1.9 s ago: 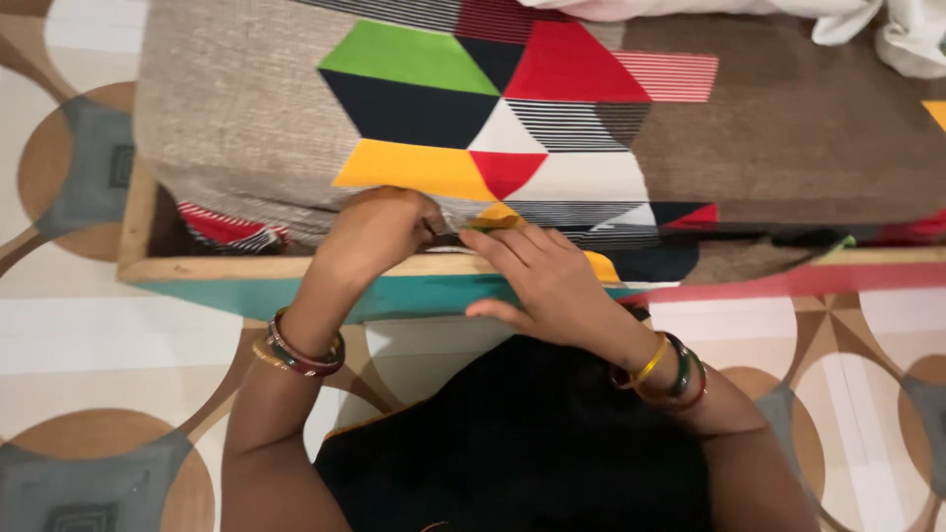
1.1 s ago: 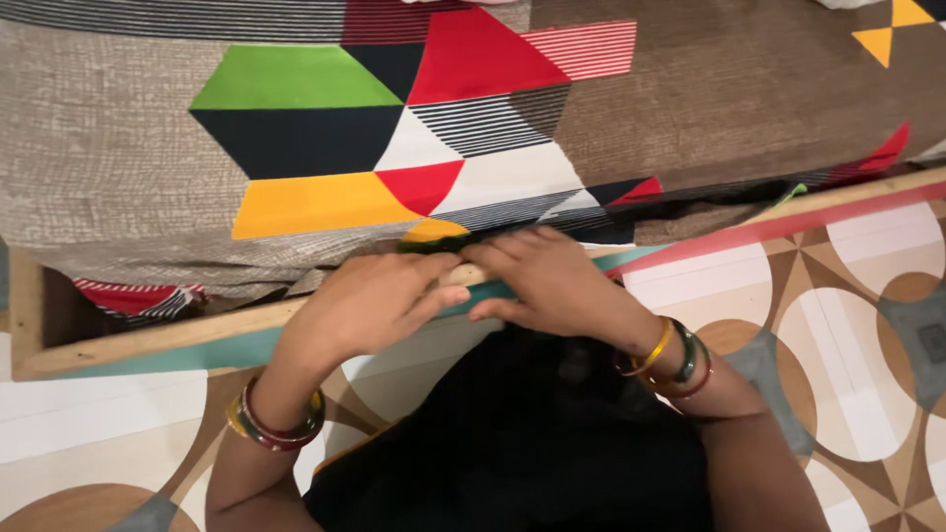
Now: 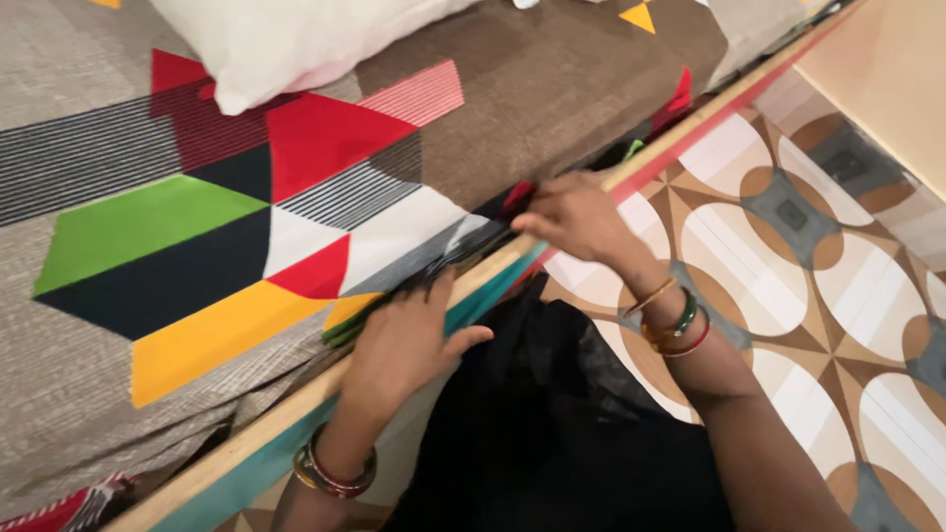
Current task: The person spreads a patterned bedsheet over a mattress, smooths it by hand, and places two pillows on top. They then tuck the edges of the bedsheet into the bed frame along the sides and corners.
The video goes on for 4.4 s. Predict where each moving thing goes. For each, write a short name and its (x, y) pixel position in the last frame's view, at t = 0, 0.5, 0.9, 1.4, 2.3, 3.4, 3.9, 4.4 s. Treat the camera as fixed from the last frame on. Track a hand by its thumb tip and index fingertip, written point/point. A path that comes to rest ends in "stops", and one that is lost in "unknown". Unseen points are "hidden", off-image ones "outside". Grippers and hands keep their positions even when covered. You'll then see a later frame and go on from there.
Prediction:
patterned bedsheet: (362, 177) (336, 186) (336, 203) (385, 170) (367, 173) (249, 215) (288, 202) (186, 250)
left hand: (488, 334)/(444, 267) (497, 336)/(465, 262) (548, 255)/(528, 237) (450, 241)/(441, 211) (359, 343)/(371, 300) (39, 440)/(18, 417) (36, 415)/outside outside
right hand: (516, 224)/(533, 221) (550, 186)/(574, 201) (579, 208)/(578, 210) (604, 96)/(611, 95) (454, 303)/(393, 283) (161, 315)/(105, 236) (51, 139)/(53, 69) outside

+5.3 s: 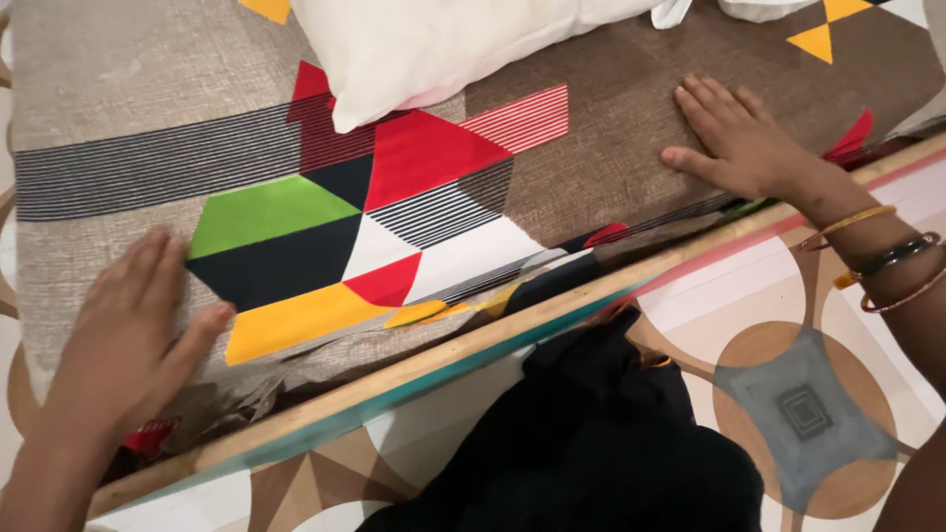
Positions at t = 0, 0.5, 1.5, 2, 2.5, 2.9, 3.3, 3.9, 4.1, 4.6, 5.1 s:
patterned bedsheet: (451, 192) (490, 174) (676, 39) (676, 39) (676, 39) (732, 68) (721, 97) (772, 162) (806, 145) (766, 123) (842, 72)
left hand: (222, 301)/(165, 233) (388, 234)/(359, 142) (403, 306)/(406, 276) (389, 218)/(338, 173) (651, 181)/(523, 122) (560, 227)/(507, 126) (612, 193)/(494, 133) (574, 289)/(465, 220) (575, 300)/(459, 220) (703, 267)/(636, 241) (797, 51)/(776, 4)
right hand: (671, 155)/(683, 88) (686, 169)/(678, 86) (715, 194)/(697, 145) (670, 151)/(663, 88) (643, 169)/(638, 113) (596, 134)/(588, 105) (763, 109)/(794, 89) (770, 92)/(798, 72) (880, 112)/(936, 113) (877, 118)/(928, 129) (861, 163)/(916, 178)

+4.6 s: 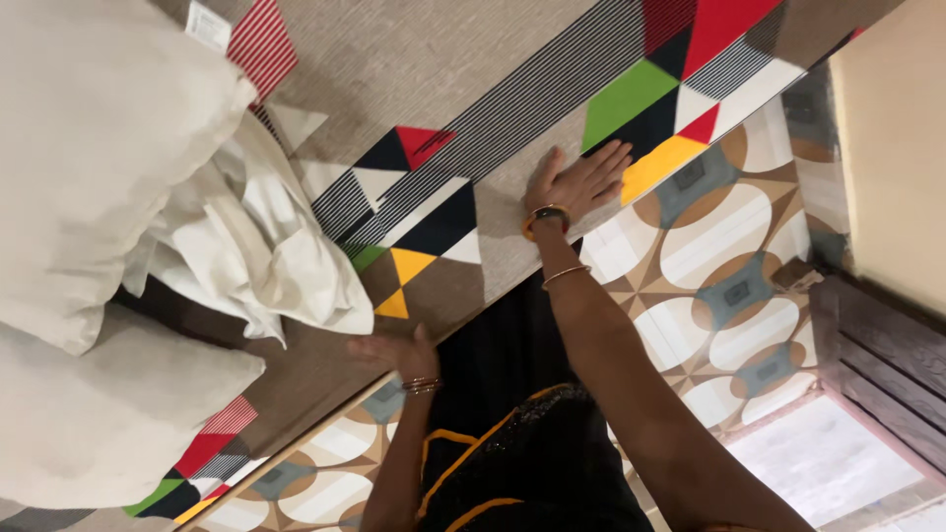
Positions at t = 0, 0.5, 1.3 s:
patterned bedsheet: (436, 199) (507, 111) hidden
left hand: (422, 324)/(359, 331) (446, 105)/(383, 83) (387, 216)/(338, 204)
right hand: (561, 145)/(621, 140) (545, 202)/(601, 203) unknown

